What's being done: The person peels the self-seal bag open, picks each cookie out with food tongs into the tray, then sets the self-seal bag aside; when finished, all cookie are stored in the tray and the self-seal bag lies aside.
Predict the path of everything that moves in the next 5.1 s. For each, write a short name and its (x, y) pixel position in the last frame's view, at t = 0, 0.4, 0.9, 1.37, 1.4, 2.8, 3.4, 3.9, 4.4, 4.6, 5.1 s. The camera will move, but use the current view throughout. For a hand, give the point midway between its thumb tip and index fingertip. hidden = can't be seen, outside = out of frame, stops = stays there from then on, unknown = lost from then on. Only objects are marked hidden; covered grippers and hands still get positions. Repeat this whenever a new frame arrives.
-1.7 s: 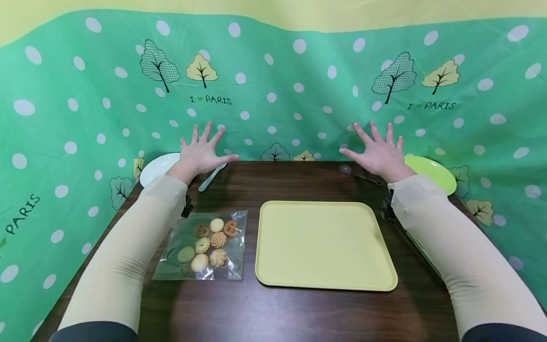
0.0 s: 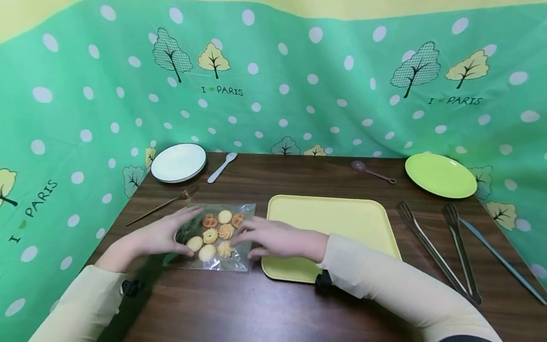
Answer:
left hand: (205, 231) (205, 243) (204, 244) (203, 243) (203, 243) (202, 244) (203, 244) (203, 244) (201, 242) (201, 240) (201, 233)
right hand: (247, 252) (244, 269) (245, 268) (261, 261) (262, 261) (257, 232) (265, 228) (254, 219) (270, 218) (268, 224) (263, 252)

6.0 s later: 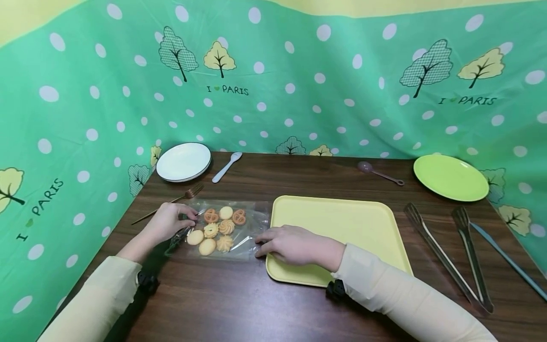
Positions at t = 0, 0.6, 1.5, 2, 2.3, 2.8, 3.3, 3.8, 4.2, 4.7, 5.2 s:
metal food tongs: (458, 256) (458, 256) (456, 252) (450, 242) (420, 222) (329, 240) (287, 242) (258, 229) (258, 230) (257, 232) (259, 234)
right hand: (270, 255) (278, 250) (474, 247) (471, 246) (441, 232) (350, 244) (305, 244) (278, 231) (272, 232) (272, 235) (275, 238)

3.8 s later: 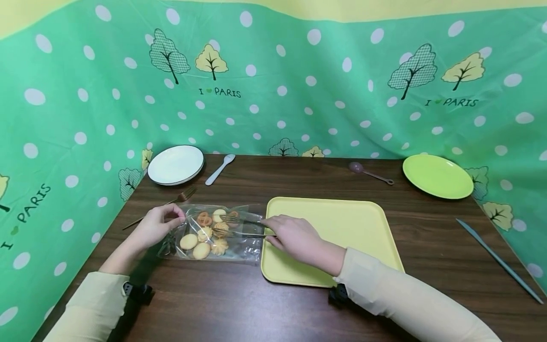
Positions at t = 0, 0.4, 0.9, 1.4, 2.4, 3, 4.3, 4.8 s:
metal food tongs: (252, 229) (252, 230) (251, 232) (253, 234) (281, 235) (324, 222) (275, 236) (264, 225)
swirl cookie: (220, 230) (220, 230) (221, 232) (223, 234) (248, 231) (291, 212) stops
right hand: (272, 231) (266, 232) (266, 235) (269, 238) (299, 239) (340, 227) (293, 238) (281, 227)

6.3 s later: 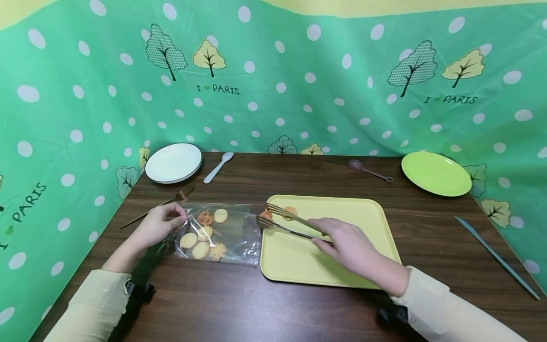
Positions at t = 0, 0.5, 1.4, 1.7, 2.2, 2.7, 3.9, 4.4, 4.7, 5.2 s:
metal food tongs: (302, 227) (338, 221) (327, 229) (302, 235) (268, 241) (256, 237) (255, 240) (281, 233) (311, 228) (365, 222)
brown pretzel cookie: (266, 219) (304, 209) (314, 214) stops
flower-shaped cookie: (217, 252) (217, 252) (217, 252) (217, 252) (217, 252) (217, 252) (223, 242) (246, 231) (274, 221) (331, 210)
right hand: (318, 231) (358, 228) (348, 234) (321, 239) (287, 242) (277, 239) (274, 242) (300, 236) (331, 233) (389, 231)

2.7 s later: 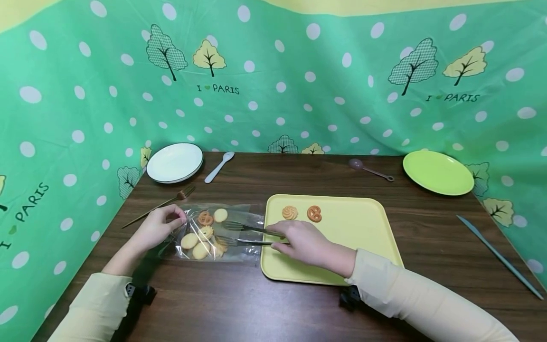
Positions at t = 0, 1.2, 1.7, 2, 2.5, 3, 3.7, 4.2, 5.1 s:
metal food tongs: (256, 237) (255, 240) (281, 233) (311, 228) (365, 221) (375, 224) (323, 228) (272, 236) (240, 231)
flower-shaped cookie: (219, 249) (223, 242) (246, 231) (275, 220) (332, 209) (340, 213) stops
right hand: (277, 238) (274, 241) (300, 236) (331, 233) (390, 230) (397, 233) (345, 233) (291, 237) (259, 232)

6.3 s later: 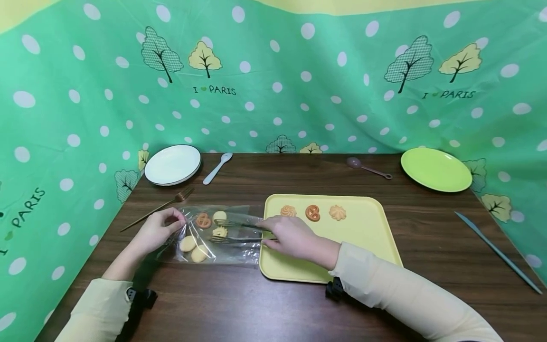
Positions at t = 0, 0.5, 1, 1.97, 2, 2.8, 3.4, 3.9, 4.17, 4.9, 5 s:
metal food tongs: (251, 233) (254, 231) (280, 229) (319, 239) (318, 238) (258, 233) (235, 227) (231, 227) (233, 231) (240, 236) (241, 236)
ridged ring cookie: (220, 234) (222, 232) (246, 230) (290, 235) (290, 235) (290, 235) (290, 235) (290, 235) (290, 235) (290, 235) hidden
brown pretzel cookie: (203, 220) (203, 220) (203, 220) (203, 220) (203, 220) (203, 220) (203, 220) (203, 220) (205, 225) (208, 230) (208, 230)
right hand: (266, 234) (271, 231) (299, 232) (341, 242) (339, 242) (278, 235) (252, 230) (245, 232) (248, 233) (256, 238) (256, 237)

